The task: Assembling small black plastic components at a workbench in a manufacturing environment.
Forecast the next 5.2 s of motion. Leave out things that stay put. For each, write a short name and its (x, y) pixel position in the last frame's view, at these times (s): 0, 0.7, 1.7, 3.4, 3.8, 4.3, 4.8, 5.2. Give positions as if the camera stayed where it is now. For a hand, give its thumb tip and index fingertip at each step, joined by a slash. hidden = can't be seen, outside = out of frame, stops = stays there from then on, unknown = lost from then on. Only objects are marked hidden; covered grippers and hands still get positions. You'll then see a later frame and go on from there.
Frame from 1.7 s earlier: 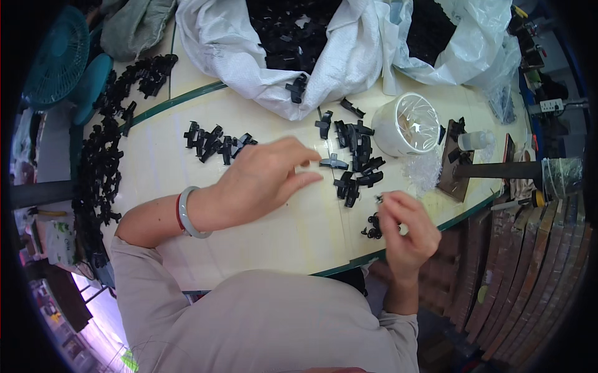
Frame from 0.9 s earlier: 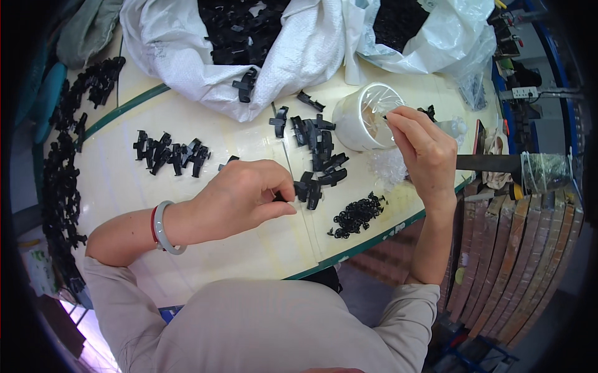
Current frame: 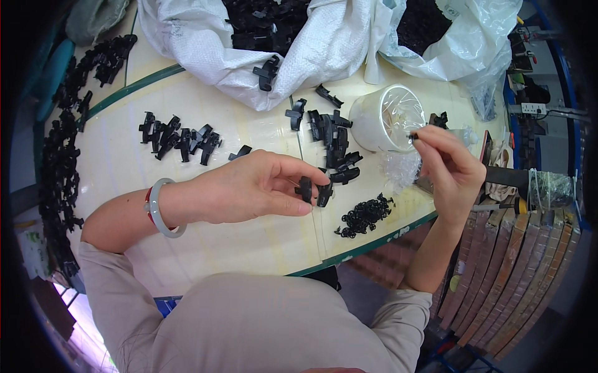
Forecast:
black cross-shaped plastic clip: (305, 189) (319, 191) (277, 166) hidden (251, 158) stops
small black ring piece: (413, 137) (335, 186) (287, 160) hidden hidden hidden hidden hidden
small black ring piece: hidden hidden hidden (408, 178) (407, 119) (416, 152) (417, 147) (404, 120)
left hand: (307, 214)/(326, 188) (316, 192)/(331, 180) (265, 169)/(277, 152) (318, 193)/(321, 165) (319, 186)/(321, 169) (320, 190)/(319, 171) (313, 194)/(322, 181) (309, 187)/(319, 181)
right hand: (418, 146)/(420, 135) (339, 195)/(344, 184) (367, 208)/(376, 193) (400, 189)/(408, 179) (413, 129)/(414, 120) (420, 160)/(423, 147) (419, 156)/(423, 147) (412, 127)/(413, 120)

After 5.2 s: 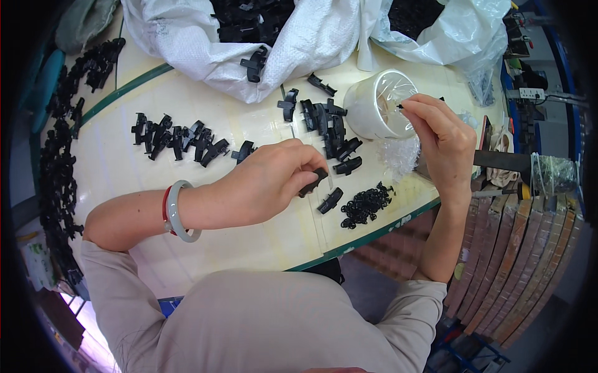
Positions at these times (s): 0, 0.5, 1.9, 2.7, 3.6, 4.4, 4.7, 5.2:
black cross-shaped plastic clip: (313, 182) (322, 193) (319, 192) (242, 158) stops
small black ring piece: (400, 106) (396, 155) (330, 185) (254, 159) stops
small black ring piece: hidden hidden hidden hidden (350, 198) (340, 198) (341, 204) (340, 204)
left hand: (306, 179)/(316, 173) (318, 196)/(331, 183) (315, 193)/(330, 180) (304, 209)/(315, 178) (309, 221)/(313, 208) (329, 203)/(328, 209) (333, 208)/(336, 212) (315, 221)/(340, 211)
right hand: (408, 113)/(409, 106) (402, 164)/(407, 150) (339, 194)/(340, 179) (355, 221)/(361, 207) (349, 207)/(356, 197) (343, 206)/(352, 194) (338, 210)/(346, 200) (342, 218)/(345, 211)

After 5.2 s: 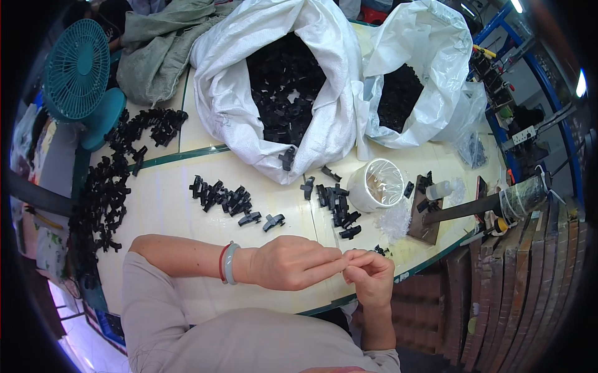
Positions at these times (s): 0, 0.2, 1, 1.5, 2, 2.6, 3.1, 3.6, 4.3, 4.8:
black cross-shaped plastic clip: hidden hidden hidden (326, 257) (334, 259) (340, 247) (340, 259) (339, 259) (310, 245) (291, 239)
small black ring piece: (343, 258) (343, 257) (339, 254) (392, 186) (393, 189) (362, 257) (360, 259) (350, 252) (318, 242) (299, 238)
left hand: (323, 269)/(341, 259) (320, 267)/(337, 257) (333, 254)/(336, 259) (318, 268)/(324, 246) (327, 267)/(330, 253) (336, 230)/(344, 229) (336, 256)/(351, 240) (336, 255)/(350, 246) (305, 241)/(314, 233) (282, 255)/(293, 243)
right hand: (345, 270)/(347, 264) (346, 261)/(346, 258) (341, 267)/(345, 255) (398, 192)/(398, 184) (399, 197)/(399, 187) (360, 263)/(364, 252) (358, 266)/(364, 254) (350, 258)/(356, 248) (363, 265)/(365, 254) (353, 273)/(357, 269)

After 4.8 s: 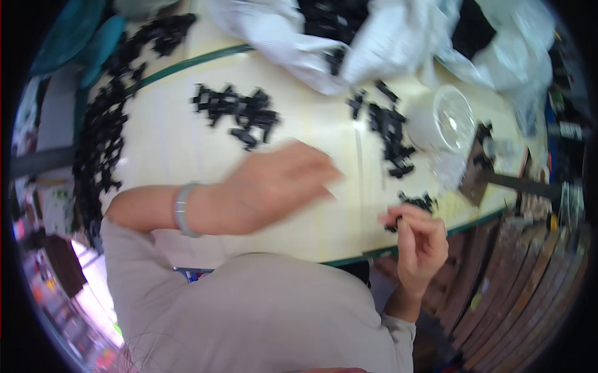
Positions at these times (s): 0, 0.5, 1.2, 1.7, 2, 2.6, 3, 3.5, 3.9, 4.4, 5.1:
black cross-shaped plastic clip: (331, 168) (306, 156) (306, 156) hidden hidden hidden hidden hidden hidden hidden hidden
black cross-shaped plastic clip: (357, 103) (357, 103) (357, 103) (363, 107) (359, 99) (368, 122) (387, 168) (392, 183) (395, 187) (393, 189) (311, 161)
small black ring piece: (342, 168) (316, 159) hidden hidden hidden hidden hidden hidden hidden hidden hidden
small black ring piece: (398, 218) (371, 231) (369, 203) (459, 137) (455, 123) (438, 185) (422, 207) (407, 192) (406, 189) (401, 191) (320, 161)
left hand: (317, 190)/(335, 176) (358, 236)/(358, 229) (361, 197)/(364, 203) (358, 128)/(371, 99) (351, 126)/(357, 103) (358, 134)/(352, 115) (375, 171)/(378, 173) (380, 186)/(392, 180) (382, 189)/(394, 183) (382, 193)/(394, 185) (294, 161)/(301, 144)
right hand: (398, 224)/(405, 221) (372, 229)/(383, 220) (365, 217)/(374, 206) (460, 150)/(468, 139) (460, 135)/(462, 122) (438, 193)/(444, 181) (415, 211)/(428, 202) (400, 200)/(417, 190) (399, 199)/(416, 187) (397, 198)/(412, 188) (401, 200)/(407, 193)

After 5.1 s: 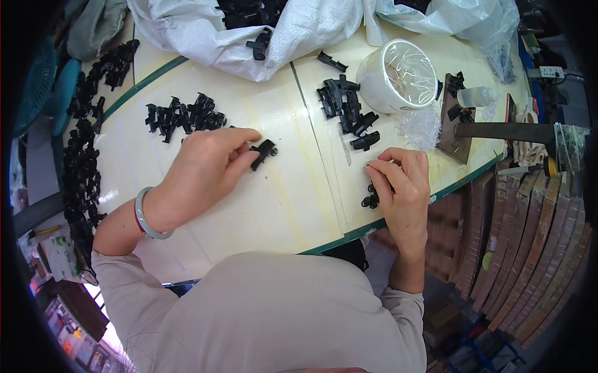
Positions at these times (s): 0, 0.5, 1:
black cross-shaped plastic clip: (263, 153) (235, 143) (235, 143)
small black ring piece: (273, 151) (260, 146) (247, 141)
small black ring piece: (367, 166) (347, 194) (343, 177)
left hand: (249, 157)/(253, 139) (320, 199)/(340, 175) (339, 174)/(338, 182)
right hand: (374, 171)/(377, 163) (350, 189)/(357, 167) (342, 188)/(354, 174)

